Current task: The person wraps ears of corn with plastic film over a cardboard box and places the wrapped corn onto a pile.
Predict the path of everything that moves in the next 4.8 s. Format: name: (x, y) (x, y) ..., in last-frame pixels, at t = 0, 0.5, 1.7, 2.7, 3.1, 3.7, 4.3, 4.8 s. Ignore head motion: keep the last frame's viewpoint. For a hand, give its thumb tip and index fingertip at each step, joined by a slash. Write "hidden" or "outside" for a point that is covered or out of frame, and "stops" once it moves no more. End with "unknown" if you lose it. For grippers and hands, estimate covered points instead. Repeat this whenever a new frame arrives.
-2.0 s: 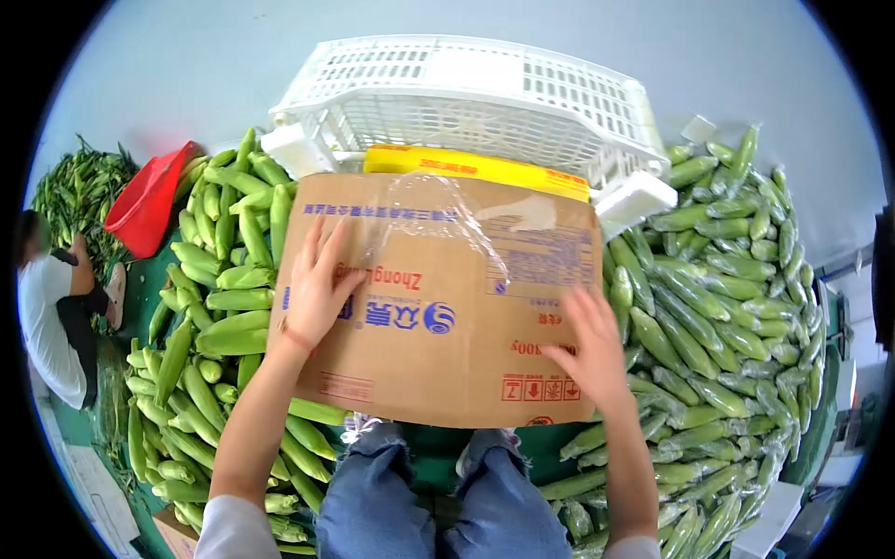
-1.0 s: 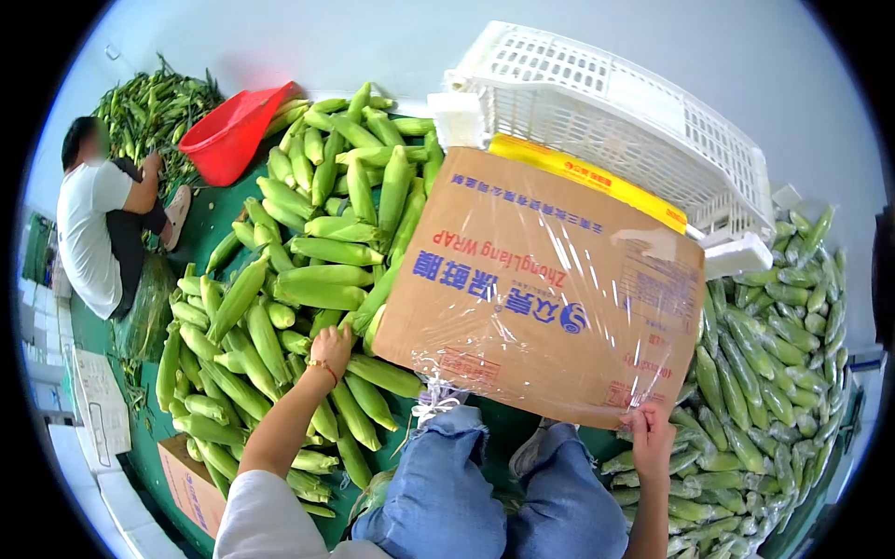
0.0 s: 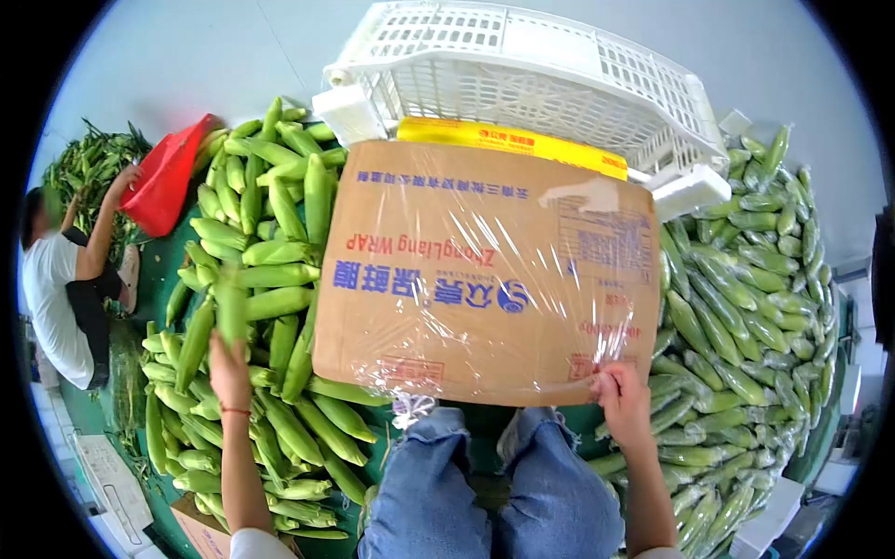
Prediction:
yellow roll of plastic film: (512, 143) (512, 143) (512, 143) (512, 143) (512, 143) (512, 143) (530, 142) (522, 143)
green ear of corn: (231, 307) (531, 344) (463, 258) (539, 364) (691, 366) hidden hidden hidden
left hand: (245, 345)/(218, 326) (502, 365)/(531, 329) (480, 215)/(494, 167) (430, 301)/(453, 305) (595, 404)/(577, 332) (446, 353)/(457, 307) (366, 257)/(361, 253) (319, 374)/(299, 343)
right hand: (605, 379)/(604, 375) (622, 381)/(617, 360) (494, 279)/(502, 235) (622, 351)/(617, 336) (769, 351)/(764, 314) (796, 406)/(793, 399) (656, 311)/(657, 307) (604, 391)/(602, 395)

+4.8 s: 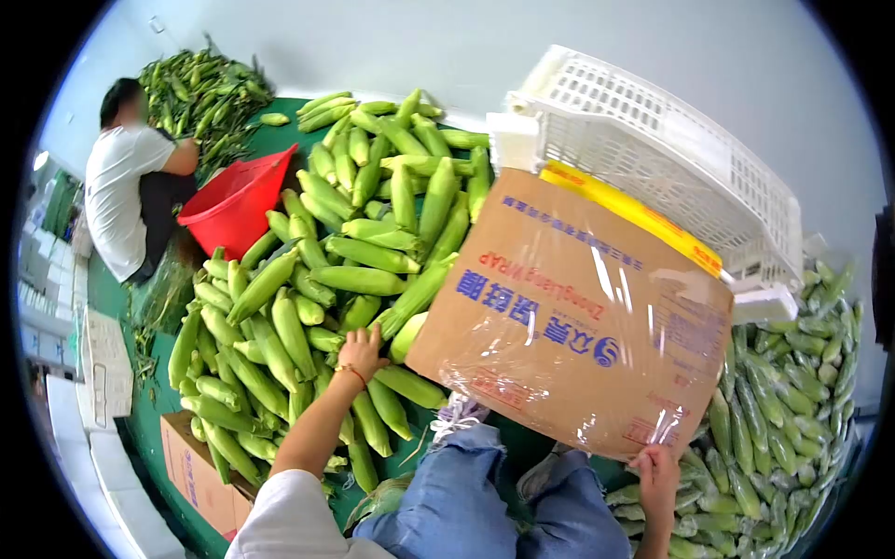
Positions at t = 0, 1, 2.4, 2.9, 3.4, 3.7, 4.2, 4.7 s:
green ear of corn: (336, 342) (600, 366) (655, 413) (608, 391) (711, 489) hidden hidden hidden
left hand: (383, 360)/(375, 325) (552, 402)/(575, 386) (647, 394)/(677, 376) (569, 331)/(577, 318) (612, 479)/(657, 466) (541, 363)/(562, 330) (482, 326)/(487, 318) (347, 293)/(354, 266)
right hand: (645, 456)/(642, 459) (630, 380)/(647, 362) (657, 420)/(624, 421) (662, 387)/(658, 378) (716, 491)/(706, 473) (763, 467)/(767, 448) (699, 407)/(695, 407) (656, 445)/(653, 447)

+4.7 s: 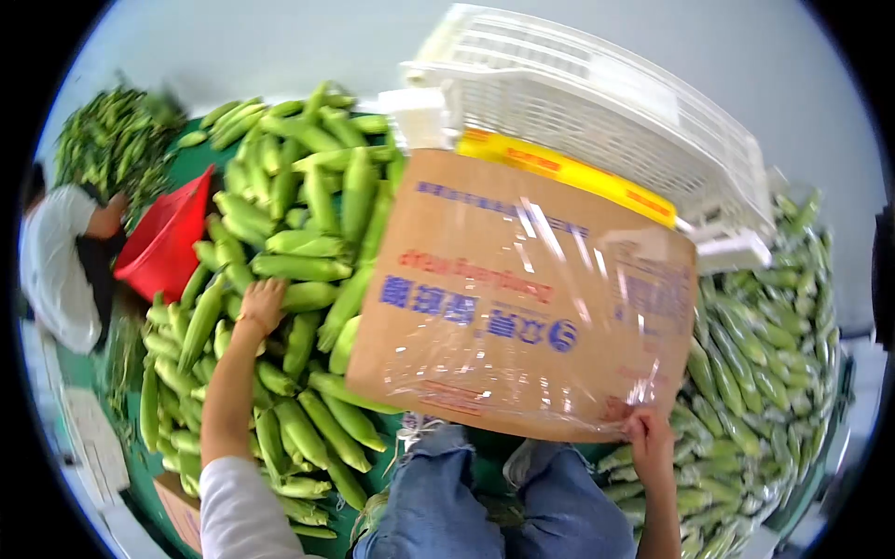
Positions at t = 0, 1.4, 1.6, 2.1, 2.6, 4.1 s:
yellow roll of plastic film: (568, 170) (568, 170) (580, 171) (585, 176) stops
green ear of corn: (298, 296) (548, 325) (556, 401) (531, 284) (608, 429) hidden
left hand: (283, 315)/(283, 285) (528, 285)/(515, 285) (534, 423)/(538, 371) (536, 251)/(546, 196) (586, 370)/(610, 336) (540, 369)/(570, 327)
right hand: (637, 420)/(634, 422) (584, 338)/(609, 320) (570, 389)/(595, 374) (557, 319)/(572, 272) (608, 427)/(578, 427) (773, 445)/(770, 432)

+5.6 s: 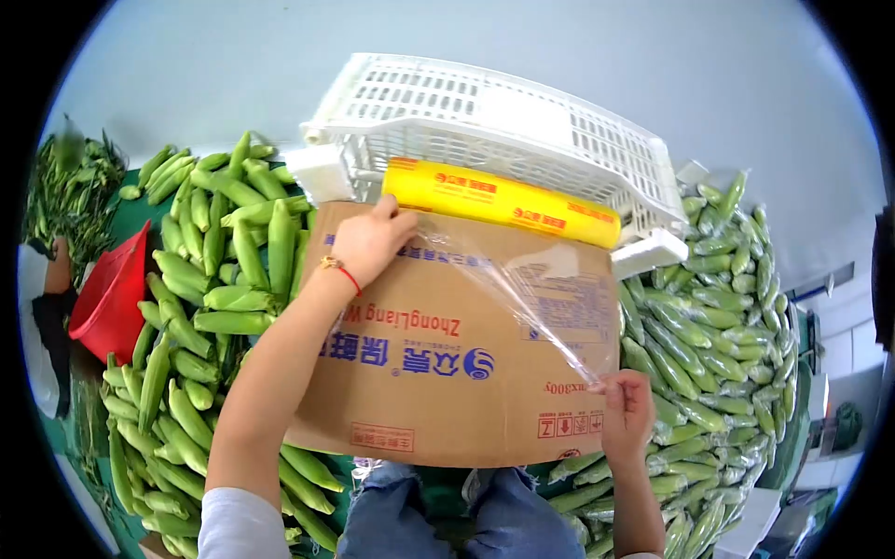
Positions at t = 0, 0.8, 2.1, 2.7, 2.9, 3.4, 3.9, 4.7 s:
yellow roll of plastic film: (501, 198) (469, 205) (467, 202) (475, 203) stops
green ear of corn: (248, 387) (248, 387) (248, 387) (254, 364) (272, 369) (457, 386) (460, 363) (435, 355)
left hand: (408, 236)/(407, 226) (349, 152)/(347, 151) (311, 480)/(308, 476) (255, 370)/(254, 374) (277, 424)/(243, 376) (472, 426)/(504, 405) (444, 319)/(436, 321) (445, 300)/(446, 243)
right hand: (612, 384)/(608, 383) (647, 277)/(641, 278) (550, 456)/(551, 452) (549, 458)/(549, 455) (552, 478)/(553, 474) (515, 403)/(525, 374) (497, 355)/(514, 351) (460, 378)/(465, 333)

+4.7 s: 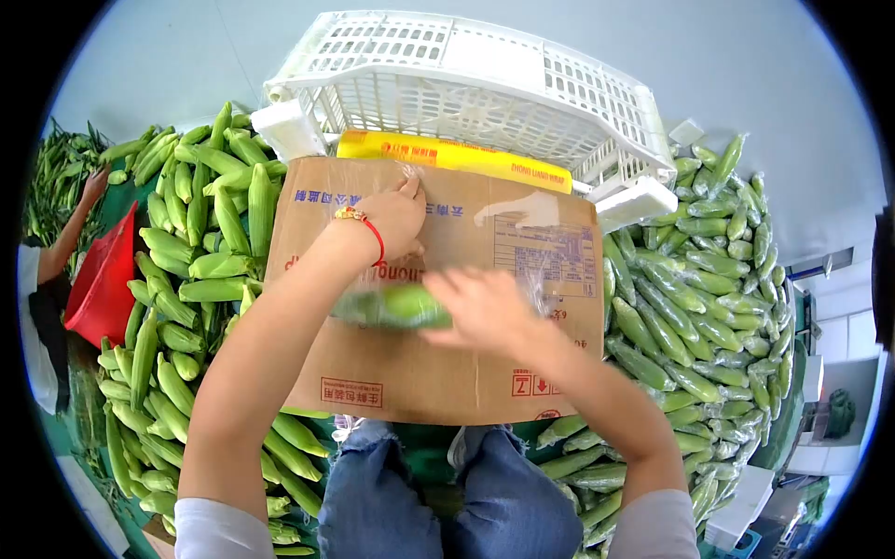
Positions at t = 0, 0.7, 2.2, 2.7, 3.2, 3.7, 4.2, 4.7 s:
green ear of corn: (403, 306) (465, 372) hidden hidden hidden hidden hidden hidden
green ear of corn: hidden hidden (174, 391) (174, 391) (158, 347) (462, 351) (426, 328) (403, 291)
left hand: (414, 249)/(416, 191) (446, 312)/(422, 215) (348, 207)/(351, 193) (291, 448)/(291, 437) (179, 370)/(142, 349) (455, 375)/(490, 336) (417, 280)/(407, 280) (416, 243)/(421, 180)
right hand: (429, 331)/(432, 281) (500, 358)/(437, 439) (511, 251)/(508, 241) (543, 410)/(543, 408) (540, 418)/(538, 421) (506, 374)/(509, 339) (459, 313)/(475, 301) (432, 326)/(435, 274)

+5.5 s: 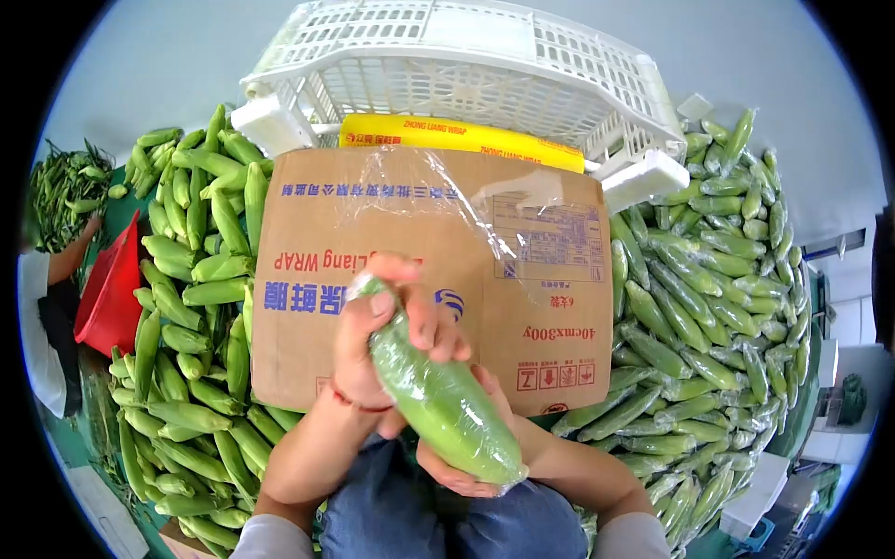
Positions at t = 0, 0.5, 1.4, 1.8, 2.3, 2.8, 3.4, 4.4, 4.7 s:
green ear of corn: (441, 395) (495, 342) hidden hidden hidden hidden hidden hidden hidden
green ear of corn: hidden hidden hidden (133, 386) (184, 362) (327, 397) (388, 348) (365, 259) (391, 506)
left hand: (365, 288)/(405, 252) (395, 339)/(417, 336) (351, 219)/(352, 184) (297, 401)/(301, 395) (197, 350)/(181, 355) (324, 430)/(310, 379) (294, 377)/(294, 371) (401, 217)/(410, 160) (407, 219)/(414, 166)
right hand: (485, 366)/(388, 437) (568, 272)/(567, 236) (533, 288)/(537, 251) (574, 377)/(572, 378) (551, 408)/(551, 412) (542, 418)/(544, 417) (459, 313)/(473, 300) (412, 286)/(414, 230) (466, 495)/(444, 441)

